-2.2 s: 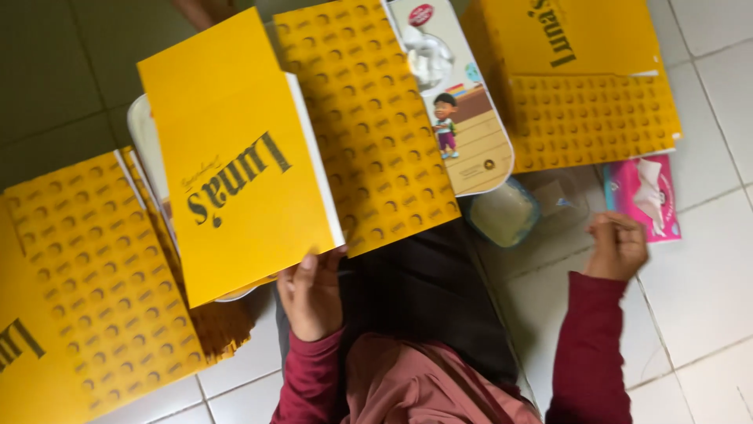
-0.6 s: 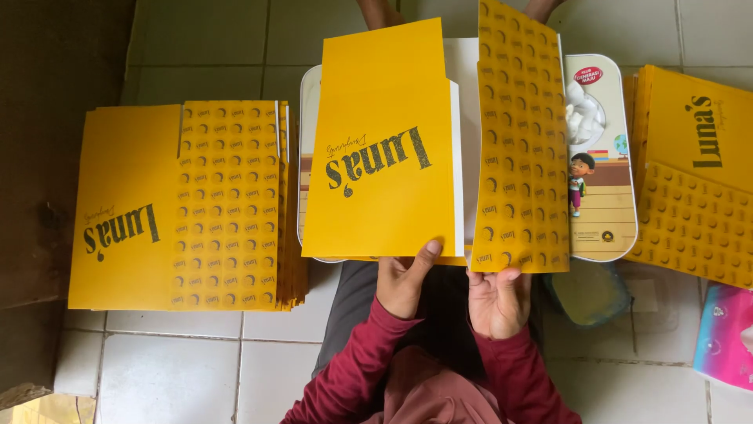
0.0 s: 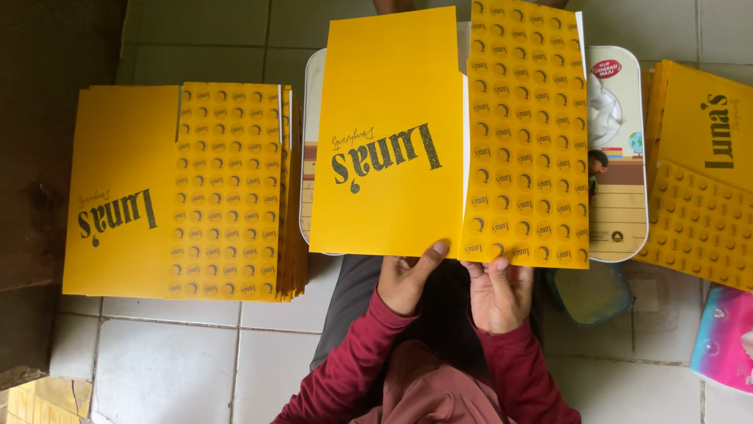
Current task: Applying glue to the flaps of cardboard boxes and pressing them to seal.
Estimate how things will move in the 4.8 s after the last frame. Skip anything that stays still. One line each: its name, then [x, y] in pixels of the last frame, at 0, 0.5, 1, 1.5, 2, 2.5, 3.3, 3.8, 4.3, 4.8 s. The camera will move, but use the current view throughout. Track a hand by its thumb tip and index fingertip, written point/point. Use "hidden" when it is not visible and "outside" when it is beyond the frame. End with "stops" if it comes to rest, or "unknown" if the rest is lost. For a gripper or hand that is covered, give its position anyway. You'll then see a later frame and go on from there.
yellow Luna's cardboard box: [451, 135] [446, 137] [438, 139] [437, 141] [435, 140] [430, 138] [431, 139] [438, 141] [435, 134] [434, 133]
left hand: [444, 245]/[436, 215] [443, 249]/[443, 231] [449, 251]/[449, 249] [450, 253]/[449, 247] [452, 252]/[447, 233] [454, 249]/[447, 233] [449, 237]/[445, 226] [452, 258]/[456, 253] [438, 156]/[442, 127] [444, 154]/[446, 131]
right hand: [500, 258]/[524, 229] [493, 253]/[511, 225] [494, 242]/[506, 222] [495, 237]/[500, 226] [472, 259]/[475, 248] [465, 250]/[461, 237] [469, 237]/[457, 235] [476, 238]/[467, 237] [468, 232]/[459, 235] [463, 232]/[456, 234]

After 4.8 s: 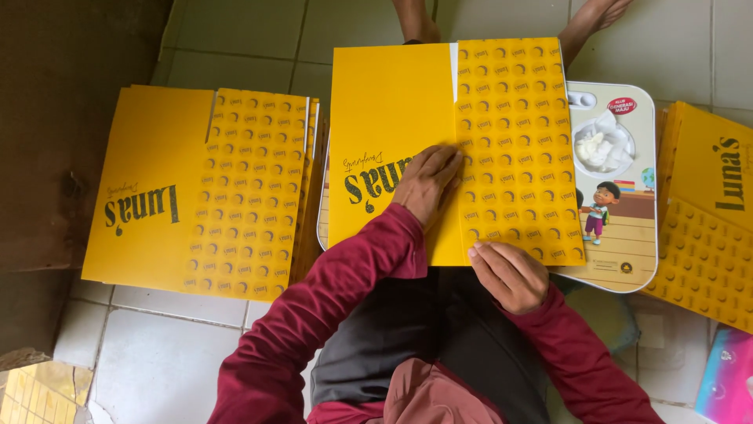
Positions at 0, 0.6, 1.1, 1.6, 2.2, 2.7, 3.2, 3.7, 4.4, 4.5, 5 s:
left hand: [460, 176]/[463, 154] [465, 183]/[469, 156] [466, 193]/[464, 151] [470, 204]/[465, 150] [470, 217]/[464, 148] [472, 218]/[463, 148] [472, 218]/[463, 147] [470, 220]/[459, 157] [471, 216]/[462, 152] [472, 218]/[463, 154] [476, 216]/[453, 141]
right hand: [475, 252]/[468, 254] [473, 254]/[468, 254] [472, 260]/[470, 258] [473, 265]/[469, 253] [480, 113]/[466, 99] [457, 105]/[468, 95] [459, 105]/[473, 93] [472, 121]/[465, 115] [478, 168]/[472, 152] [479, 168]/[472, 151] [478, 192]/[468, 171]

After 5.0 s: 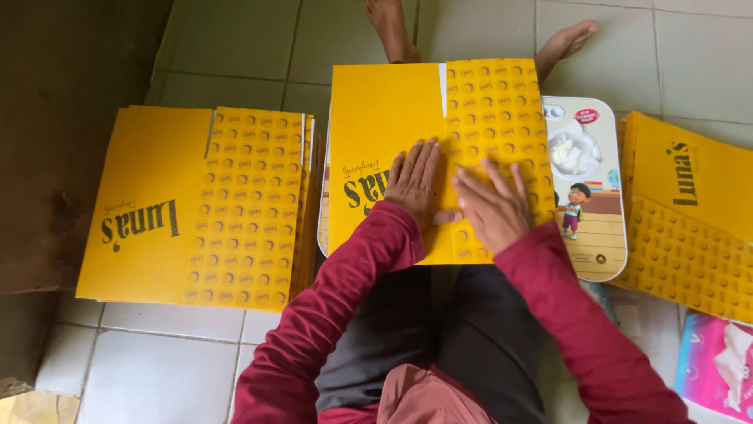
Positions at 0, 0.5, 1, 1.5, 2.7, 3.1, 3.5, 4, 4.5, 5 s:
crumpled white tissue wad: [569, 152] [569, 152] [569, 152] [569, 152] [567, 151] [471, 197] [462, 107] [466, 210] [453, 101] [469, 208]
left hand: [463, 218]/[438, 150] [465, 229]/[439, 163] [466, 232]/[441, 169] [463, 244]/[439, 180] [461, 249]/[449, 180] [469, 246]/[448, 179] [468, 250]/[438, 180] [467, 252]/[438, 179] [456, 267]/[449, 225] [448, 255]/[456, 239]
right hand: [463, 196]/[453, 177] [453, 155]/[446, 135] [475, 181]/[449, 168] [466, 220]/[450, 198] [560, 158]/[559, 142] [463, 216]/[451, 216] [463, 136]/[448, 131] [466, 227]/[451, 227] [447, 128]/[438, 125] [468, 228]/[450, 225]

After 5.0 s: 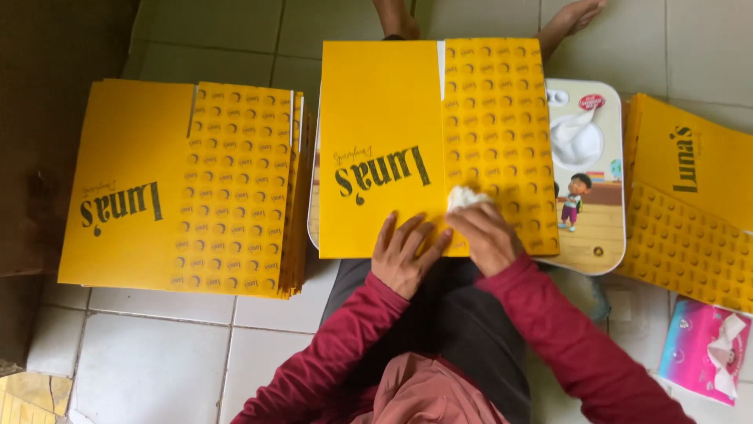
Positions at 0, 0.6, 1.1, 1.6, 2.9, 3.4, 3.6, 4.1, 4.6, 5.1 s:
yellow Luna's cardboard box: [435, 148] [435, 140] [435, 139] [434, 131] [430, 125] stops
crumpled white tissue wad: [465, 200] [457, 83] [463, 187] [457, 159] [454, 191] [441, 123] [438, 126] [444, 136] [446, 88] [443, 156]
left hand: [441, 247]/[450, 231] [446, 301]/[448, 297] [442, 240]/[453, 254] [443, 234]/[455, 247] [448, 221]/[448, 223] [444, 220]/[444, 220] [442, 219]/[442, 219] [449, 218]/[448, 219] [445, 221]/[448, 214] [443, 224]/[446, 222]
right hand: [462, 220]/[444, 216] [451, 117]/[437, 105] [461, 210]/[447, 205] [454, 182]/[442, 187] [458, 202]/[448, 207] [442, 139]/[436, 142] [442, 145]/[434, 148] [449, 149]/[439, 153] [449, 103]/[441, 109] [449, 170]/[440, 177]

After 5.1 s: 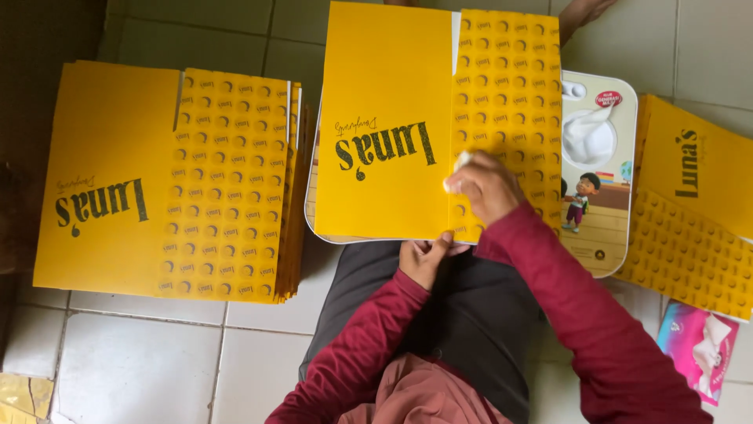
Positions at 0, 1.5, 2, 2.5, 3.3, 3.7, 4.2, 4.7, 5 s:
crumpled white tissue wad: [459, 167] [459, 129] [462, 113] [458, 191] [470, 132] [465, 152] [462, 169] [464, 80] [465, 94]
left hand: [452, 234]/[454, 231] [453, 230]/[456, 239] [454, 235]/[456, 250] [454, 230]/[452, 249] [454, 231]/[452, 249] [456, 231]/[454, 250] [444, 232]/[442, 252] [448, 229]/[447, 245] [447, 229]/[441, 248]
right hand: [460, 179]/[452, 186] [457, 141]/[457, 139] [461, 125]/[455, 129] [456, 195]/[452, 200] [467, 150]/[484, 143] [458, 164]/[465, 164] [459, 174]/[455, 179] [462, 101]/[457, 100] [465, 109]/[469, 111]

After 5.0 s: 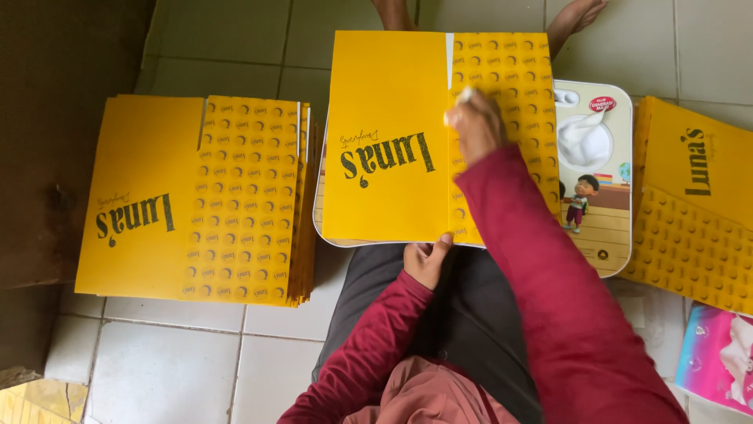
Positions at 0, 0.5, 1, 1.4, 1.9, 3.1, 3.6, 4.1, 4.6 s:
crumpled white tissue wad: [459, 104] [453, 130] [463, 207] [457, 92] [469, 221] [448, 90] [463, 196] [462, 138] [466, 85]
left hand: [450, 234]/[445, 253] [452, 232]/[451, 250] [452, 231]/[453, 244] [453, 233]/[453, 242] [456, 231]/[456, 243] [452, 225]/[452, 253] [453, 227]/[460, 244] [452, 224]/[454, 246] [448, 230]/[445, 255]
right hand: [459, 118]/[463, 120] [449, 135]/[451, 138] [459, 210]/[456, 216] [461, 102]/[455, 104] [467, 231]/[459, 232] [451, 96]/[450, 94] [463, 205]/[458, 206] [457, 159]/[454, 159] [464, 111]/[457, 110]

